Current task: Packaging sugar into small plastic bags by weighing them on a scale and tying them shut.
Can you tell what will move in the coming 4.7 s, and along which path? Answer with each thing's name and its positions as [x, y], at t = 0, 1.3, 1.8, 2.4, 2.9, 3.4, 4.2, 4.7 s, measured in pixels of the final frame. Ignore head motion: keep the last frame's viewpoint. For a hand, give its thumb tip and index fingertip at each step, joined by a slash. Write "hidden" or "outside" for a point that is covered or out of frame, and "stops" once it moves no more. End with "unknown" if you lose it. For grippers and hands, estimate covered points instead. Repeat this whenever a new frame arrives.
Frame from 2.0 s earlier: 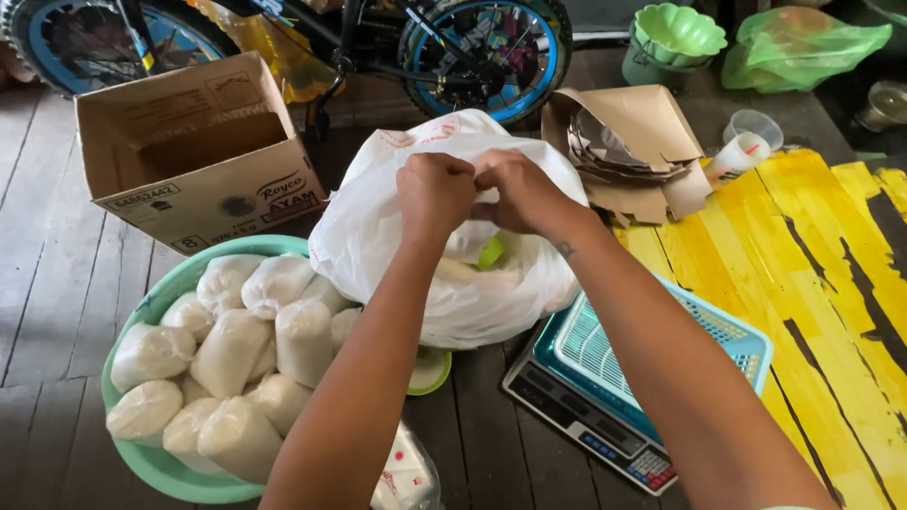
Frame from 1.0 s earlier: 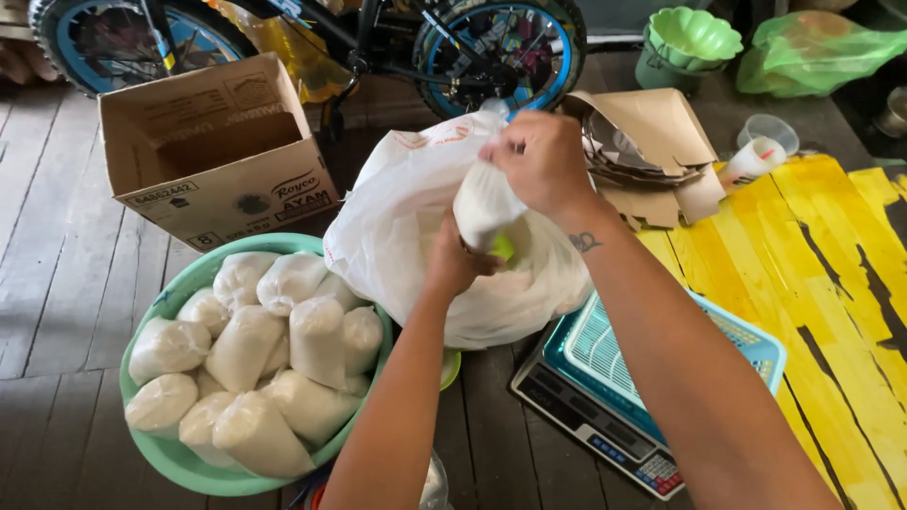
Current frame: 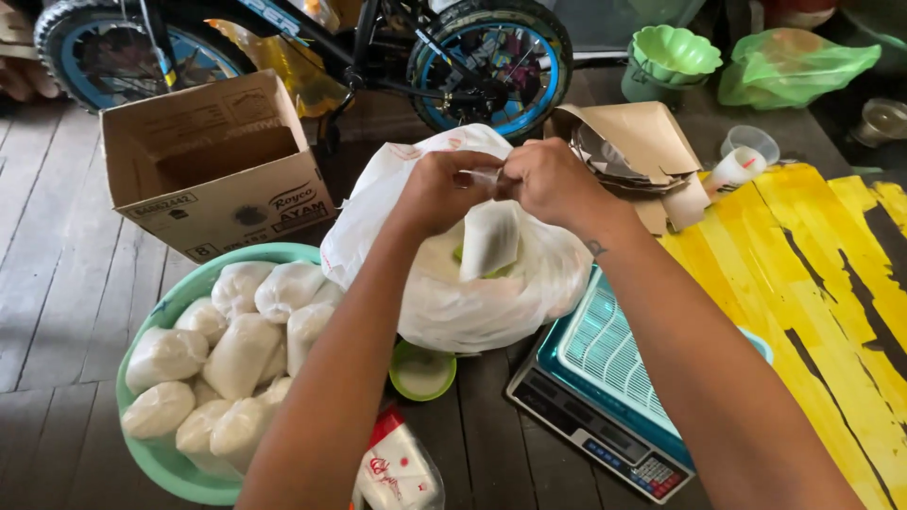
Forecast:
small clear plastic bag of sugar: [489, 234] [481, 200] [484, 240] [677, 324] [727, 357] [727, 357] [734, 350] [739, 350]
left hand: [489, 192]/[499, 161] [467, 163]/[472, 150] [517, 180]/[519, 174] [634, 303]/[635, 249] [411, 425]/[414, 388] [420, 424]/[423, 389] [420, 437]/[423, 398] [424, 438]/[427, 401]
right hand: [504, 184]/[518, 195] [553, 177]/[556, 174] [537, 223]/[540, 199] [728, 284]/[755, 305] [758, 334]/[753, 332] [777, 351]/[766, 333] [784, 326]/[791, 327] [796, 319]/[814, 308]

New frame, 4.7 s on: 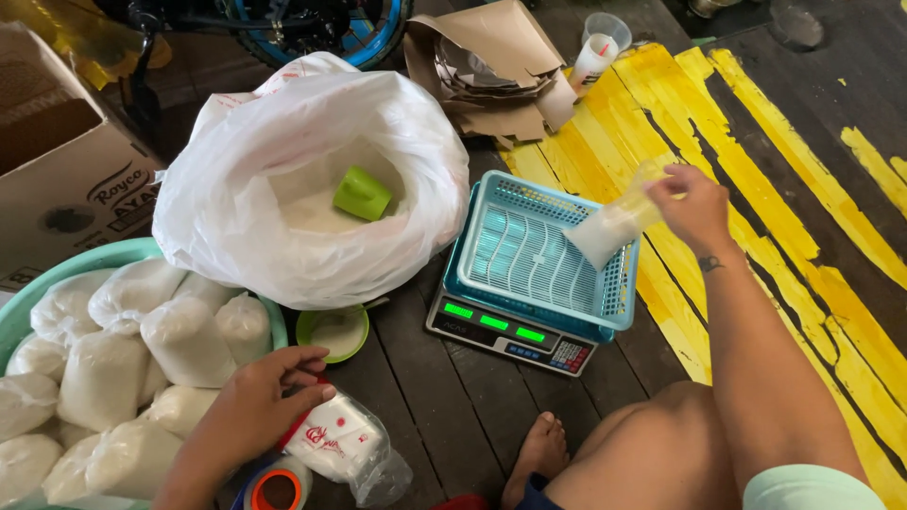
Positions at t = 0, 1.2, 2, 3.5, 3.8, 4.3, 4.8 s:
small green bowl of sugar: [333, 330] [336, 328] [365, 373] [418, 337] [489, 261] [647, 175] [661, 159]
metal spoon: [370, 305] [370, 305] [401, 362] [457, 324] [550, 263] [691, 180] [710, 174]
left hand: [328, 392]/[326, 357] [330, 339]/[308, 346] [331, 390]/[335, 373] [378, 349]/[367, 332] [453, 260]/[430, 255] [629, 159]/[585, 171] [660, 136]/[610, 157]
right hand: [648, 184]/[662, 171] [512, 487]/[493, 445] [438, 405]/[446, 350] [496, 340]/[477, 333] [576, 260]/[568, 260] [755, 174]/[768, 164] [773, 169]/[784, 159]

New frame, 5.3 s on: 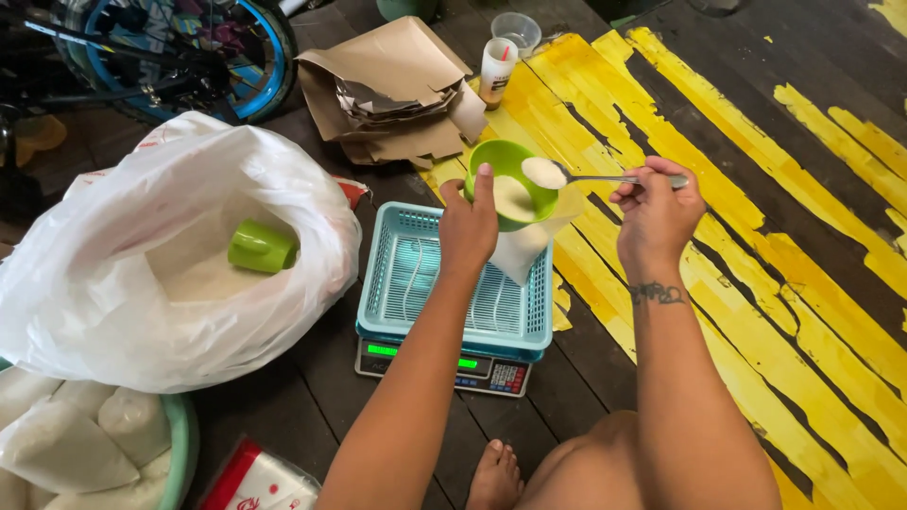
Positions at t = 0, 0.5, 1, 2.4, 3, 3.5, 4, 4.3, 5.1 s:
small green bowl of sugar: [512, 184] [459, 198] [453, 200] [511, 187] [447, 181] [375, 163] [383, 166] [432, 182] [496, 191]
metal spoon: [602, 177] [616, 193] [610, 169] [583, 184] [614, 193] [593, 201] [592, 186] [569, 169] [556, 185]
left hand: [486, 165]/[464, 185] [419, 188]/[412, 205] [412, 189]/[402, 204] [493, 169]/[467, 187] [406, 166]/[399, 187] [310, 160]/[325, 171] [318, 163]/[338, 175] [379, 173]/[385, 190] [463, 176]/[445, 194]
right hand: [643, 172]/[654, 160] [651, 186]/[661, 175] [643, 167]/[646, 159] [624, 180]/[629, 170] [651, 188]/[657, 179] [621, 187]/[625, 182] [617, 173]/[612, 165] [612, 161]/[614, 155] [594, 178]/[600, 169]

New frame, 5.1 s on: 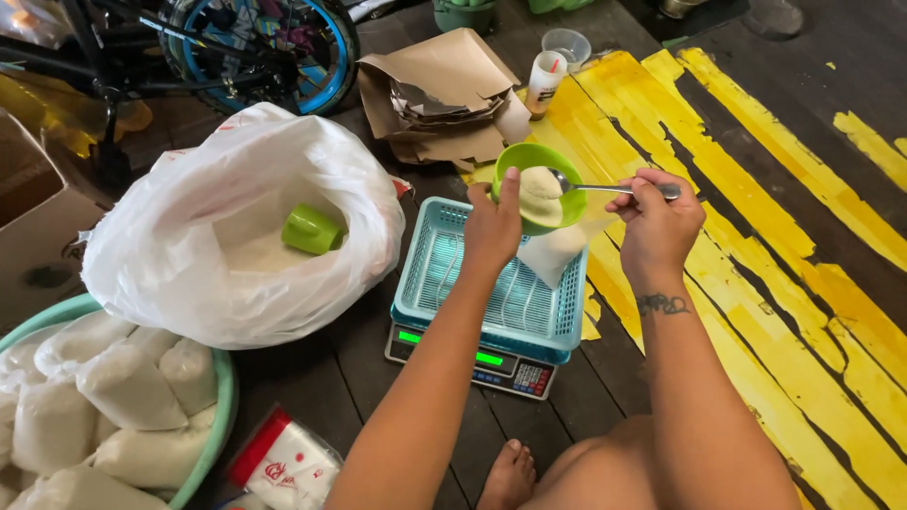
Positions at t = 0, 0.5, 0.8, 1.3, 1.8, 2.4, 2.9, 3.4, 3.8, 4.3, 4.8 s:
small green bowl of sugar: [540, 188] [546, 193] [525, 196] [485, 175] [473, 174] [504, 178] [512, 184] [541, 186] [531, 197] [501, 166] [495, 166]
metal spoon: [598, 187] [636, 189] [661, 195] [640, 201] [666, 189] [547, 187] [571, 188] [611, 186] [660, 196] [634, 208] [625, 208]
left hand: [511, 170]/[490, 189] [525, 174]/[500, 197] [497, 185]/[484, 202] [445, 166]/[442, 185] [430, 164]/[431, 182] [467, 161]/[454, 183] [473, 165]/[462, 186] [520, 164]/[497, 186] [507, 181]/[491, 199] [468, 153]/[461, 175] [458, 153]/[456, 176]
right hand: [636, 181]/[643, 174] [675, 186]/[685, 179] [697, 188]/[701, 179] [664, 189]/[667, 179] [707, 189]/[711, 170] [576, 187]/[573, 181] [612, 181]/[614, 171] [653, 180]/[659, 171] [696, 192]/[700, 180] [665, 200]/[670, 187] [643, 196]/[641, 188]

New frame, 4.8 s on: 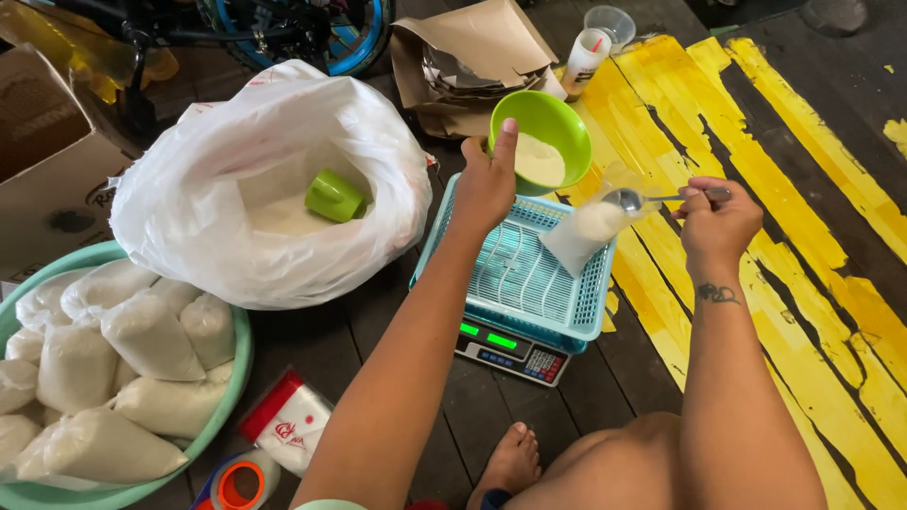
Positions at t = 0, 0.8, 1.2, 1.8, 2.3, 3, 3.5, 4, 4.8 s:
small green bowl of sugar: [541, 142] [560, 155] [575, 171] [574, 186] [543, 162] [566, 163] [566, 170] [567, 167] [579, 169]
metal spoon: [666, 198] [606, 180] [637, 175] [702, 191] [708, 171] [608, 169] [641, 176] [712, 192] [648, 158]
left hand: [507, 124]/[496, 150] [530, 130]/[505, 154] [555, 144]/[522, 168] [555, 161]/[525, 184] [512, 142]/[490, 160] [533, 140]/[507, 157] [537, 147]/[513, 168] [541, 146]/[517, 164] [575, 152]/[528, 151]
right hand: [688, 187]/[687, 179] [636, 171]/[640, 162] [681, 169]/[688, 159] [746, 191]/[759, 184] [749, 161]/[752, 152] [633, 166]/[636, 158] [687, 168]/[694, 162] [750, 186]/[760, 177] [679, 157]/[677, 157]

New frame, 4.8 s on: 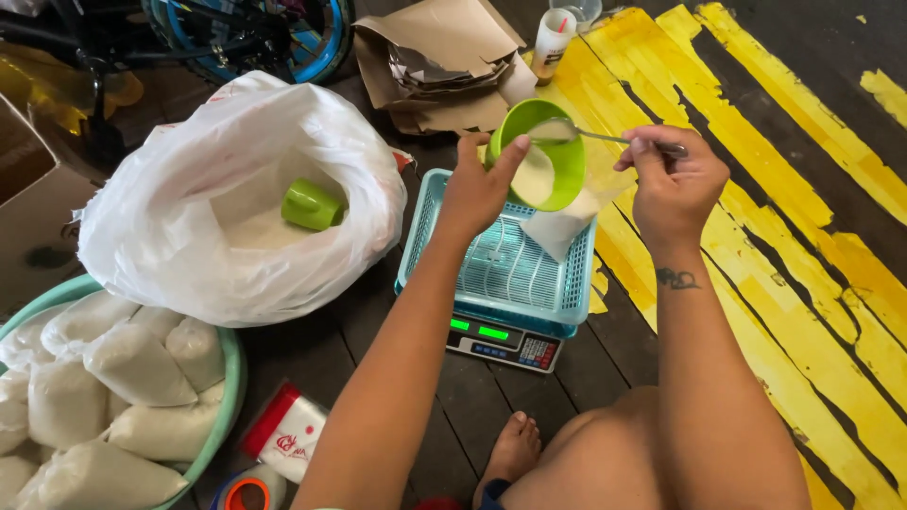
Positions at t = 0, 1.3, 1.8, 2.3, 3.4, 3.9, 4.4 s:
small green bowl of sugar: [539, 154] [565, 156] [537, 159] [514, 138] stops
metal spoon: [604, 137] [631, 154] [683, 162] [649, 171] [659, 172] [654, 166] [658, 159]
left hand: [530, 138]/[489, 142] [541, 130]/[512, 158] [511, 141]/[491, 162] [479, 121]/[465, 145] [469, 116]/[459, 144] stops
right hand: [635, 133]/[632, 134] [674, 146]/[680, 137] [723, 157]/[727, 144] [673, 159]/[675, 148] [691, 165]/[698, 151] [681, 158]/[684, 145] [688, 150]/[693, 138]

